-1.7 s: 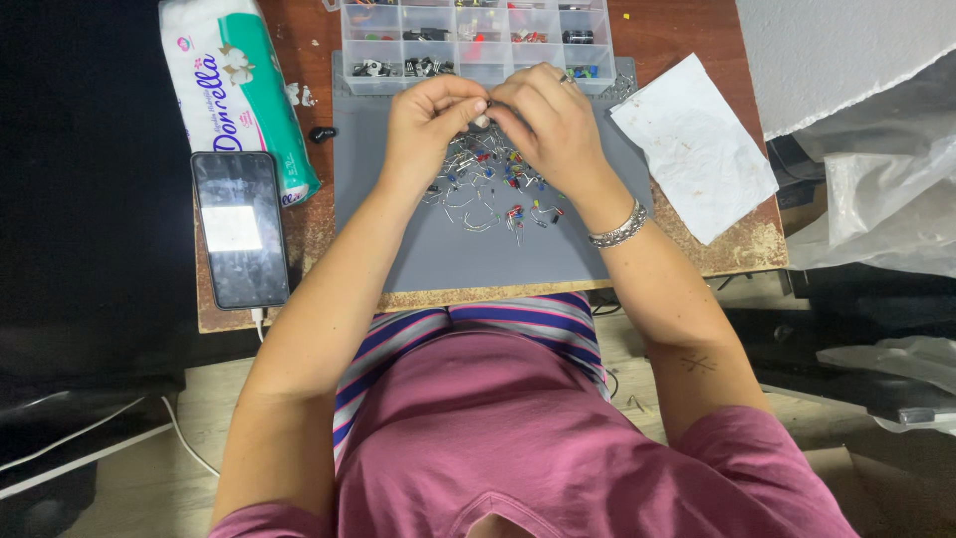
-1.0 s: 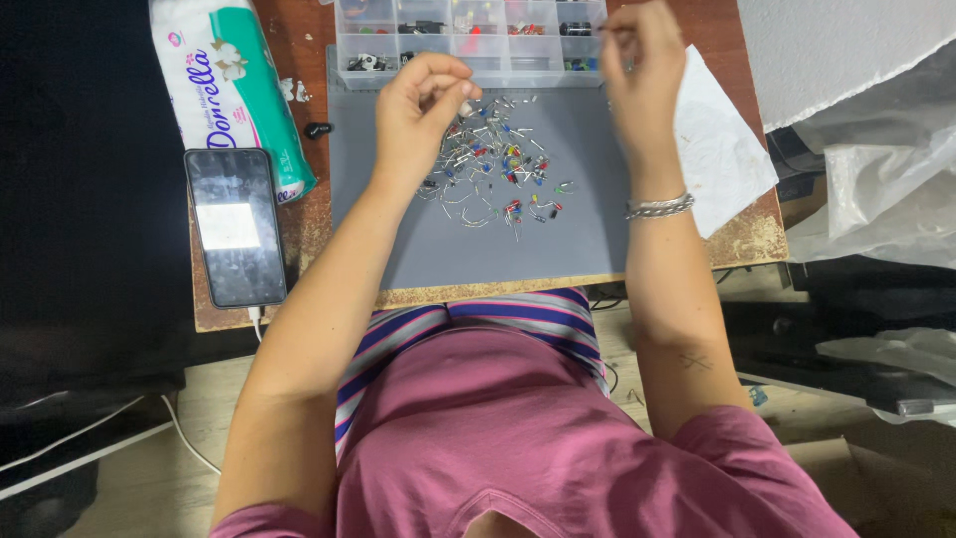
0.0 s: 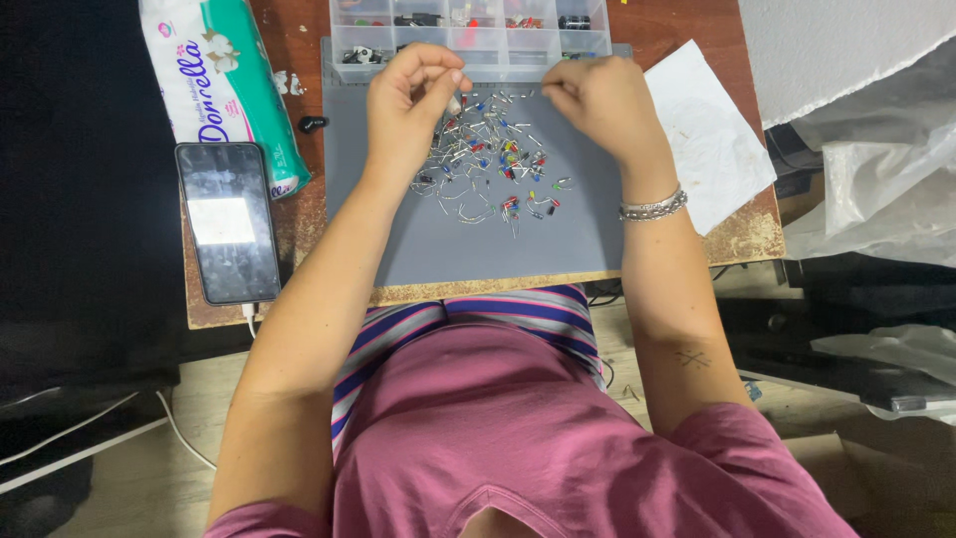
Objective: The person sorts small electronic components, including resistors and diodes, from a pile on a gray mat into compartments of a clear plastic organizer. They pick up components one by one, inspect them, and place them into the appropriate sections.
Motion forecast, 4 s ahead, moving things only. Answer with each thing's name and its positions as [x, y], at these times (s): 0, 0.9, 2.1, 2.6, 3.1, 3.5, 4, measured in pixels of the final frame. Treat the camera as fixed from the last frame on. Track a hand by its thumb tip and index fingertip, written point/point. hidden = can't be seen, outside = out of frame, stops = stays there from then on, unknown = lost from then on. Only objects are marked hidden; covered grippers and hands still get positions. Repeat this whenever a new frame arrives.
left hand: [456, 75]/[459, 71] [461, 76]/[464, 75] [365, 25]/[395, 40] [362, 24]/[389, 42] [362, 25]/[389, 42] [356, 23]/[384, 39] [274, 46]/[383, 49]
right hand: [553, 88]/[549, 88] [534, 94]/[543, 98] [633, 16]/[626, 28] [629, 15]/[628, 38] [622, 12]/[633, 43] [619, 15]/[626, 41] [620, 18]/[618, 33]

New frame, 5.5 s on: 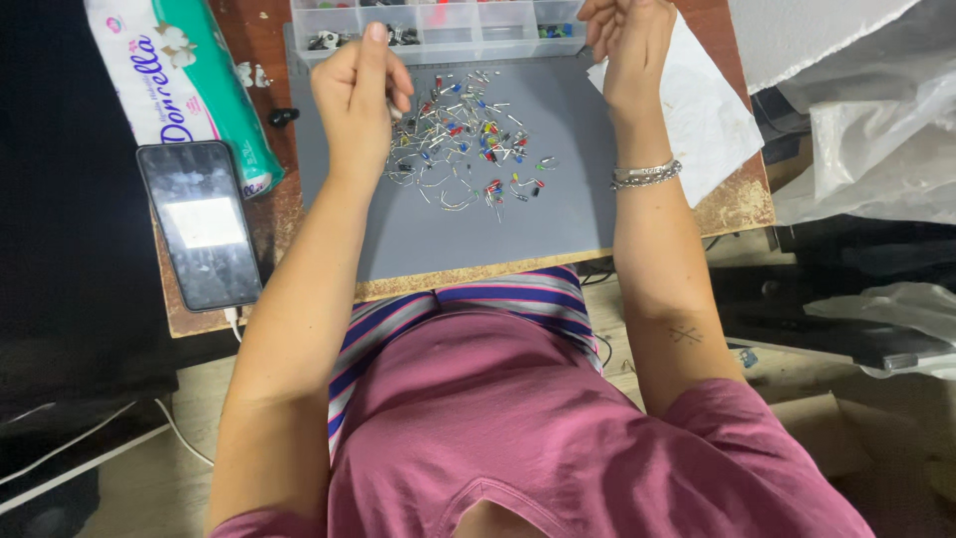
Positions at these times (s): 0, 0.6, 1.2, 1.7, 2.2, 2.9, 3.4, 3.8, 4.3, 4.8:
small silver component: [545, 160] [545, 160] [542, 167] [545, 11] outside hidden hidden hidden hidden hidden
small metal pin component: hidden hidden hidden hidden hidden hidden hidden [448, 64] [442, 63] [457, 45]
left hand: [374, 31]/[409, 91] [396, 43]/[422, 100] [388, 40]/[415, 98] [387, 36]/[414, 92] [493, 126]/[491, 112] [500, 151]/[523, 144] [501, 150]/[508, 145] [444, 73]/[444, 63] [443, 63]/[437, 70] [439, 62]/[441, 74]
right hand: outside/[580, 24] [541, 136]/[538, 132] [556, 163]/[551, 165] [576, 12]/[552, 15] outside outside/[566, 8] outside/[555, 3] [492, 33]/[490, 23] [445, 64]/[447, 59] [468, 48]/[457, 39]

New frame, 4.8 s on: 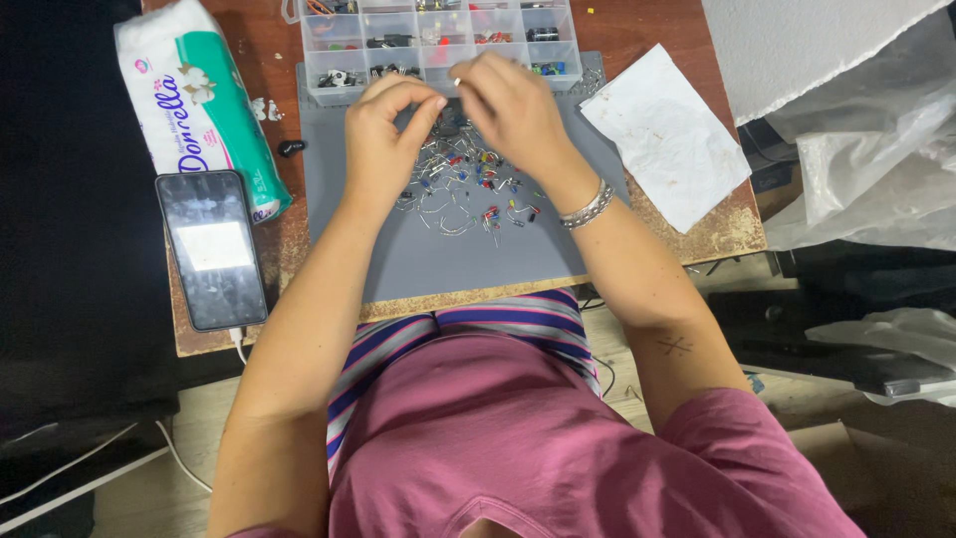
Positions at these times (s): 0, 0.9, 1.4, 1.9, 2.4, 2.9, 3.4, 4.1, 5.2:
small metal pin component: [456, 82] [558, 13] hidden hidden hidden hidden hidden hidden hidden
left hand: [439, 98]/[440, 108] [446, 111]/[447, 121] [447, 116]/[446, 124] [452, 118]/[448, 125] [451, 118]/[446, 126] [418, 89]/[412, 59] [390, 81]/[315, 19] [386, 81]/[308, 37] [395, 93]/[311, 44]
right hand: [465, 85]/[455, 77] [568, 25]/[557, 19] [597, 15]/outside outside outside [639, 3]/[644, 9] [575, 27]/[584, 36] [565, 39]/[575, 11] [458, 147]/[463, 147]

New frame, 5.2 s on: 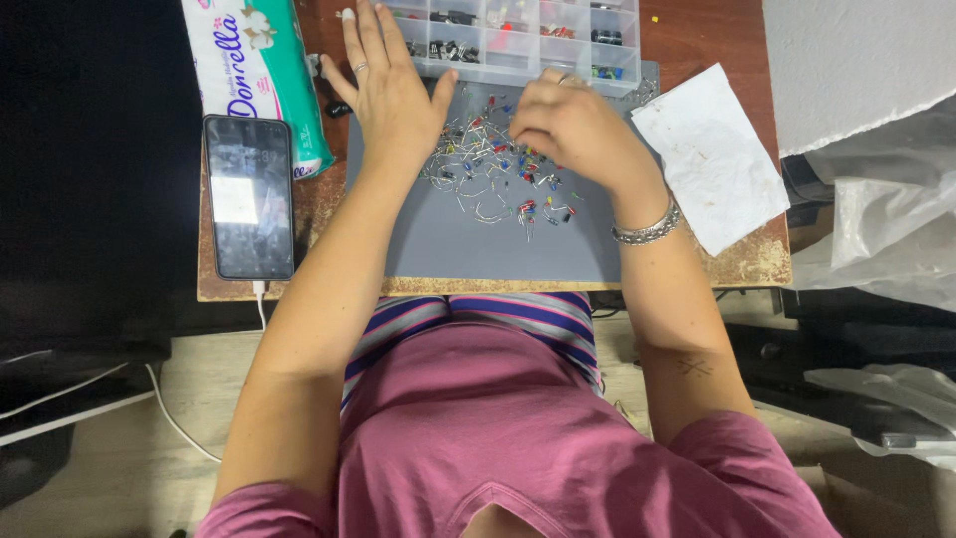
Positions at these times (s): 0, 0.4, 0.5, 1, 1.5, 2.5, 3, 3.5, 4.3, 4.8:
small dark-tipped component: hidden [504, 147] [503, 144] [647, 23] [620, 44] hidden hidden hidden hidden hidden
left hand: [453, 72]/[380, 9] [453, 73]/[380, 8] [453, 73]/[380, 8] [450, 81]/[383, 10] [450, 82]/[385, 11] [452, 83]/[386, 12] [453, 84]/[388, 12] [453, 84]/[388, 13] [456, 86]/[402, 15] [457, 131]/[463, 134]
right hand: [511, 136]/[516, 137] [509, 151]/[514, 146] [512, 144]/[516, 143] [650, 33]/[647, 16] [635, 54]/[627, 32] [639, 49]/[645, 75] stops

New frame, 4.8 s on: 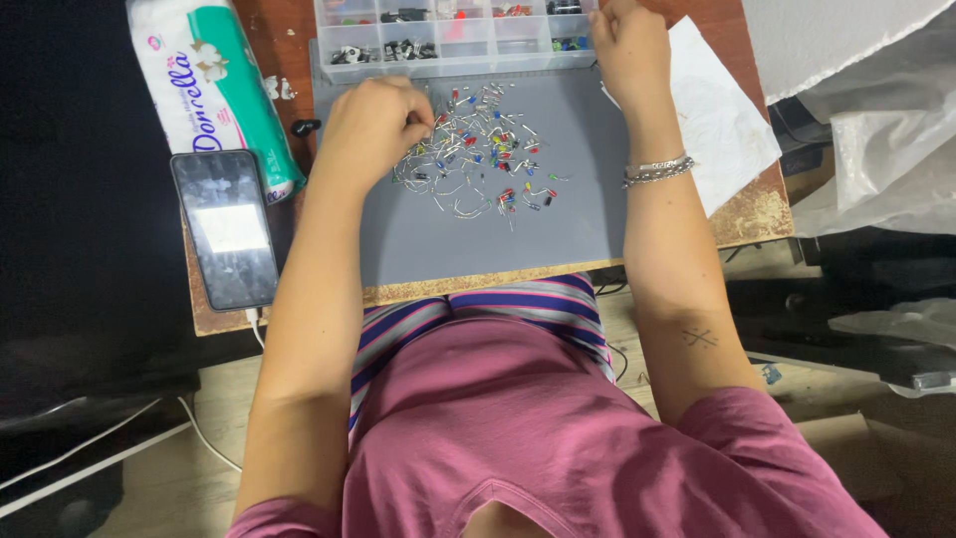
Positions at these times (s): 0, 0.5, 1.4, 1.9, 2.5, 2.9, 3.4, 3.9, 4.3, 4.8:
small thin wire component: [433, 127] [444, 112] [443, 87] [447, 89] [519, 23] outside hidden hidden hidden hidden
left hand: [419, 129]/[425, 131] [434, 114]/[435, 114] [442, 87]/[437, 84] [447, 87]/[441, 96] [404, 46]/[412, 72] [409, 50]/[415, 77] [408, 51]/[415, 78] [376, 45]/[373, 27] [391, 76]/[331, 15] [381, 68]/[334, 19]
right hand: [597, 15]/[602, 39] [598, 15]/[602, 37] [504, 50]/[507, 32] [450, 93]/[455, 83] outside/[634, 4] [573, 3]/outside [586, 1]/outside [583, 1]/outside [586, 12]/[606, 41] [593, 11]/[606, 38]

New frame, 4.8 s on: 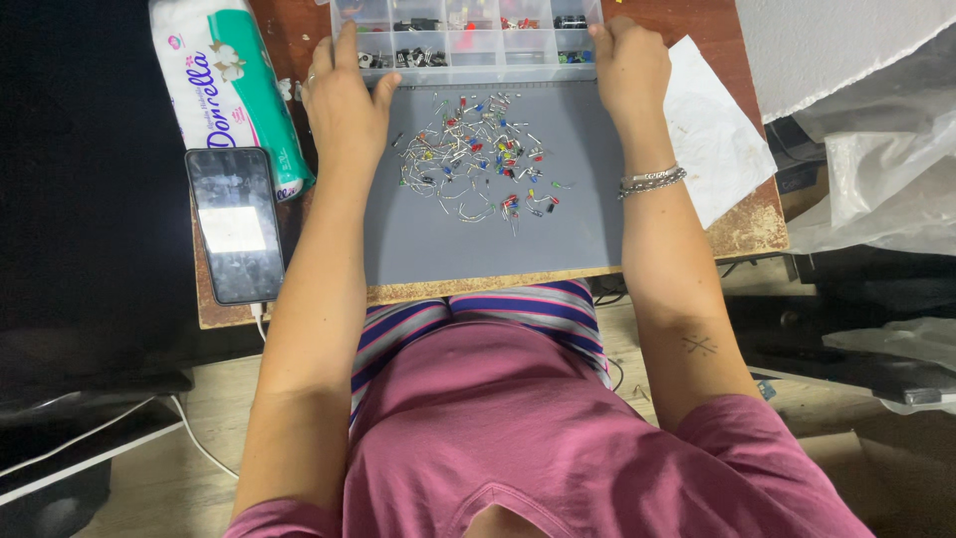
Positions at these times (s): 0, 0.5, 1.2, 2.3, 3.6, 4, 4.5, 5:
small silver wire component: hidden hidden hidden hidden hidden hidden [527, 125] [550, 44]
left hand: [392, 73]/[349, 24] [393, 74]/[346, 20] [400, 74]/[322, 20] [401, 65]/[324, 17] [532, 164]/[530, 166] [538, 152]/[531, 159] [520, 122]/[525, 118] [545, 49]/[545, 50]
right hand: [598, 26]/[610, 53] [599, 20]/[607, 14] [587, 28]/[597, 2] [581, 25]/[611, 2] [578, 29]/[599, 10] [578, 29]/[598, 2] [599, 14]/outside outside

